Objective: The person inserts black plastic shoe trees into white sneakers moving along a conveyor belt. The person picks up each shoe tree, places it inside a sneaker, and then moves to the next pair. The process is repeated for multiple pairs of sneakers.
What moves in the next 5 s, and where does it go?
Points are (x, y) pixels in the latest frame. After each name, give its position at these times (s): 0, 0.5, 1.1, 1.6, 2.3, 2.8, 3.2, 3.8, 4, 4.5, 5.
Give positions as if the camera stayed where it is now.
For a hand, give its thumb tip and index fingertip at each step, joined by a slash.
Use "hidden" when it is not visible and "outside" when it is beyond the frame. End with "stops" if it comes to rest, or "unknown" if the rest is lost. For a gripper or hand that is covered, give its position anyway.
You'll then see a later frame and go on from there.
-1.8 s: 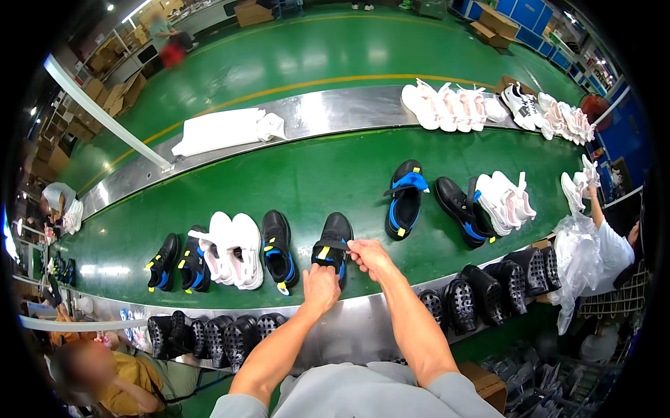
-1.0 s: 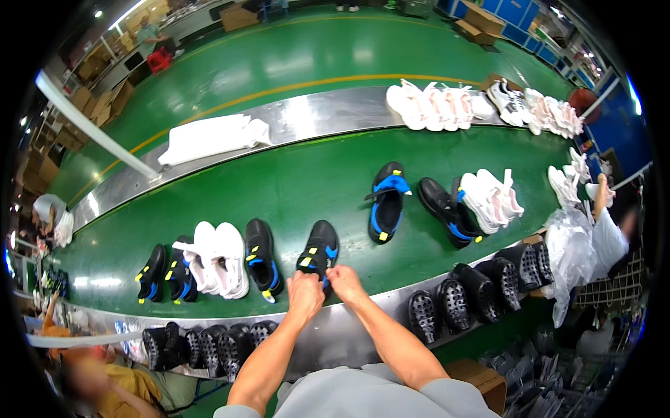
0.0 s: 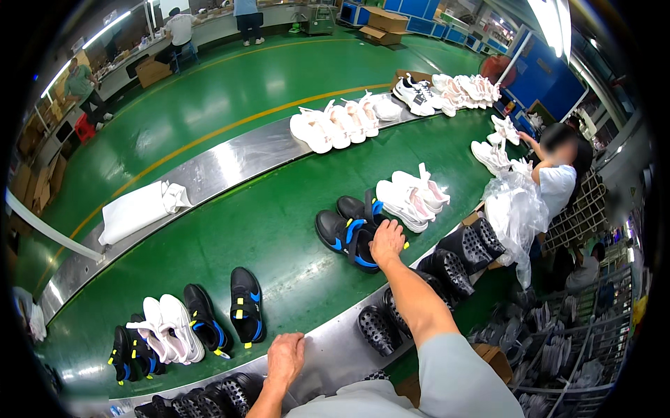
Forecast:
black and blue sneaker: (347, 239) (310, 251) (298, 254) stops
black and blue sneaker: (368, 219) (339, 240) (337, 244) (337, 244) (337, 244) (331, 245) (331, 240) (324, 248) stops
black perforated plastic shoe tree: (466, 247) (466, 247) (466, 273) (484, 274) (343, 281) (342, 251) hidden hidden hidden hidden hidden
left hand: (301, 341)/(300, 337) (304, 346)/(304, 342) (326, 346)/(326, 342) (349, 339)/(341, 322) (338, 283)/(331, 264) (325, 239)/(325, 232) (328, 241)/(328, 235) (329, 296)/(327, 287) (330, 297)/(330, 288) (328, 309)/(327, 303) (334, 319)/(333, 314)
right hand: (376, 238)/(384, 227) (326, 260)/(337, 254) (466, 281)/(475, 273) (475, 280)/(480, 272) (354, 290)/(364, 301) (347, 260)/(357, 258) (333, 256)/(335, 253) (448, 251)/(443, 249) (510, 267)/(507, 265) (468, 286)/(482, 274) (458, 281)/(470, 270)

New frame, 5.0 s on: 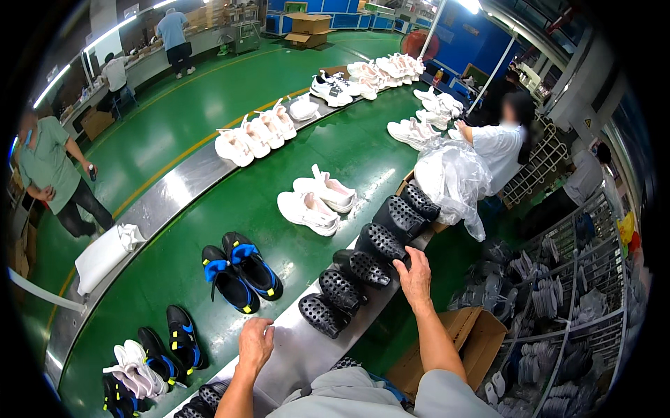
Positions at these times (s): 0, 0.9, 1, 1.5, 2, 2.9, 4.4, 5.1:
black and blue sneaker: (229, 279) (229, 279) (229, 279) (229, 279) (229, 279) (228, 282) (233, 289) (211, 298)
black and blue sneaker: (252, 265) (252, 265) (252, 265) (252, 265) (252, 265) (252, 265) (251, 267) (222, 278)
black perforated plastic shoe tree: hidden outside outside outside (233, 343) (230, 288) hidden hidden
left hand: (271, 329)/(270, 324) (200, 396)/(194, 394) outside outside (237, 333)/(220, 322) (221, 272)/(218, 274) (235, 300)/(225, 280) (209, 312)/(197, 303)
right hand: (397, 263)/(408, 248) (312, 271)/(309, 267) (298, 275)/(297, 271) (265, 303)/(265, 301) (259, 326)/(253, 344) (239, 292)/(254, 286) (263, 281)/(276, 278) (239, 306)/(238, 298)

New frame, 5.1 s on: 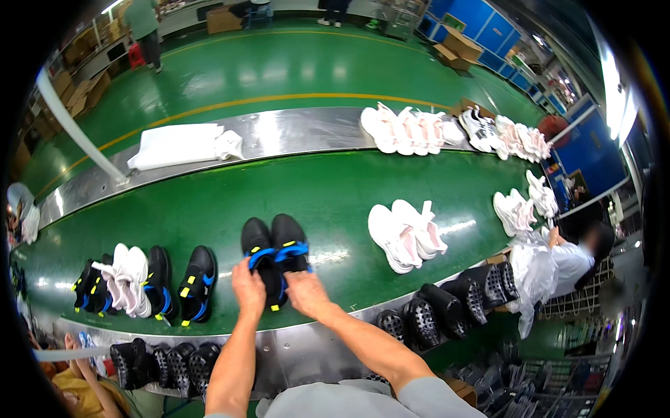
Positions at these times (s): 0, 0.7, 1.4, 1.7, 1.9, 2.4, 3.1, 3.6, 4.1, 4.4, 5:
black and blue sneaker: (263, 260) (232, 264) stops
black and blue sneaker: (293, 254) (263, 260) stops
white sneaker: (390, 238) (371, 239) (344, 250) (350, 251) (344, 260) (344, 260) (344, 260) (344, 260) (344, 260) (331, 261) (305, 270)
white sneaker: (419, 230) (399, 234) (372, 252) (372, 254) (372, 254) (372, 254) (372, 254) (357, 252) (354, 251) (356, 255) (347, 250)
black perforated plastic shoe tree: (421, 321) (421, 321) (421, 321) (421, 321) (421, 321) (426, 317) (378, 291) (359, 265) (357, 262) (356, 260) hidden
left hand: (253, 274)/(246, 259) (304, 302)/(304, 295) (346, 292)/(349, 288) (350, 293)/(355, 285) (345, 297)/(346, 292) (367, 323)/(370, 319) (380, 302)/(374, 285) (348, 248)/(349, 242) (349, 251)/(344, 246) (329, 302)/(320, 288) (313, 346)/(307, 343)
right hand: (290, 286)/(293, 279) (388, 252)/(393, 244) (371, 244)/(371, 237) (389, 239)/(392, 235) (437, 281)/(438, 284) (428, 341)/(443, 335) (390, 312)/(399, 316) (363, 276)/(374, 283) (350, 265)/(350, 263) (351, 290)/(360, 280) (346, 295)/(351, 286)

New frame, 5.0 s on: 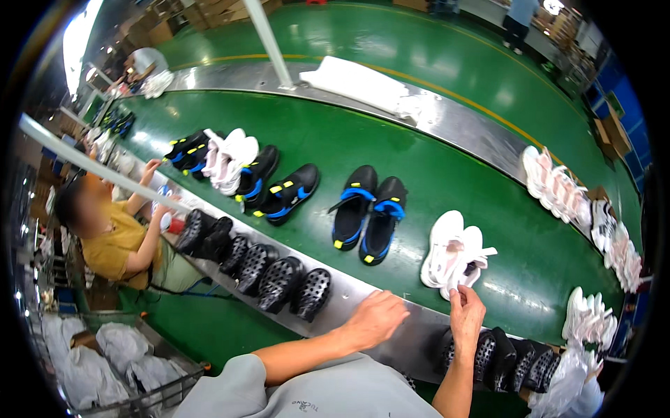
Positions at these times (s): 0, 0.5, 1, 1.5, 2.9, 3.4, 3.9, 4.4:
black perforated plastic shoe tree: (280, 283) (284, 284) (432, 292) (434, 294) hidden hidden hidden hidden
left hand: (403, 316)/(400, 311) (286, 312)/(265, 294) (415, 321)/(417, 292) (449, 260)/(446, 258) (451, 243)/(451, 243) (445, 259)/(449, 244) (426, 261)/(439, 247) (417, 265)/(429, 251)
right hand: (454, 292)/(461, 288) (427, 296)/(432, 290) (437, 299)/(421, 299) (430, 313)/(443, 318) (443, 250)/(447, 254) (456, 293)/(462, 288) (447, 263)/(459, 239) (434, 265)/(430, 254)

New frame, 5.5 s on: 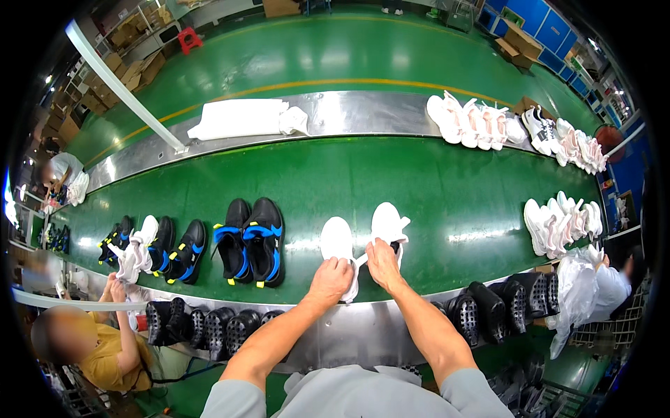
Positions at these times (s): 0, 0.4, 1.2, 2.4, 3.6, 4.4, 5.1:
white sneaker: (338, 256) (341, 253) (342, 268) (350, 306) (298, 252) stops
white sneaker: (387, 236) (386, 237) (368, 237) (368, 237) (369, 242) (362, 245) (358, 247)
left hand: (347, 276)/(347, 269) (350, 294)/(353, 283) (318, 279)/(327, 260) (323, 295)/(338, 272) (361, 265)/(361, 253) (358, 271)/(361, 263) (361, 280)/(356, 273)
right hand: (369, 243)/(374, 248) (368, 242)/(368, 246) (348, 278)/(348, 277) (332, 301)/(346, 301) (374, 256)/(365, 246) (362, 271)/(372, 269) (374, 263)/(370, 268)

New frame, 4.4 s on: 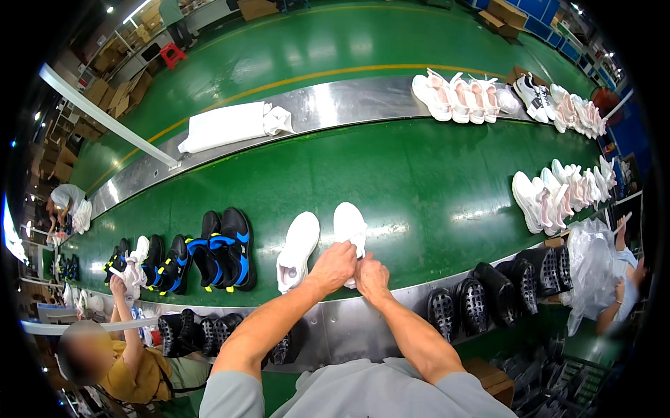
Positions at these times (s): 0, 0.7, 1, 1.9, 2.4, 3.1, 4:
white sneaker: (350, 239) (346, 242) (347, 246) (343, 251) (353, 245) (344, 238) (293, 272)
left hand: (349, 266)/(352, 257) (355, 274)/(349, 269) (348, 274)/(342, 276) (334, 276)/(331, 275) (356, 280)/(356, 275) (320, 337)/(314, 331) (254, 356)/(229, 349)
right hand: (356, 265)/(366, 262) (368, 256)/(365, 262) (354, 228)/(356, 241) (347, 262)/(348, 267) (370, 264)/(375, 266) (357, 249)/(363, 246) (273, 370)/(262, 352)

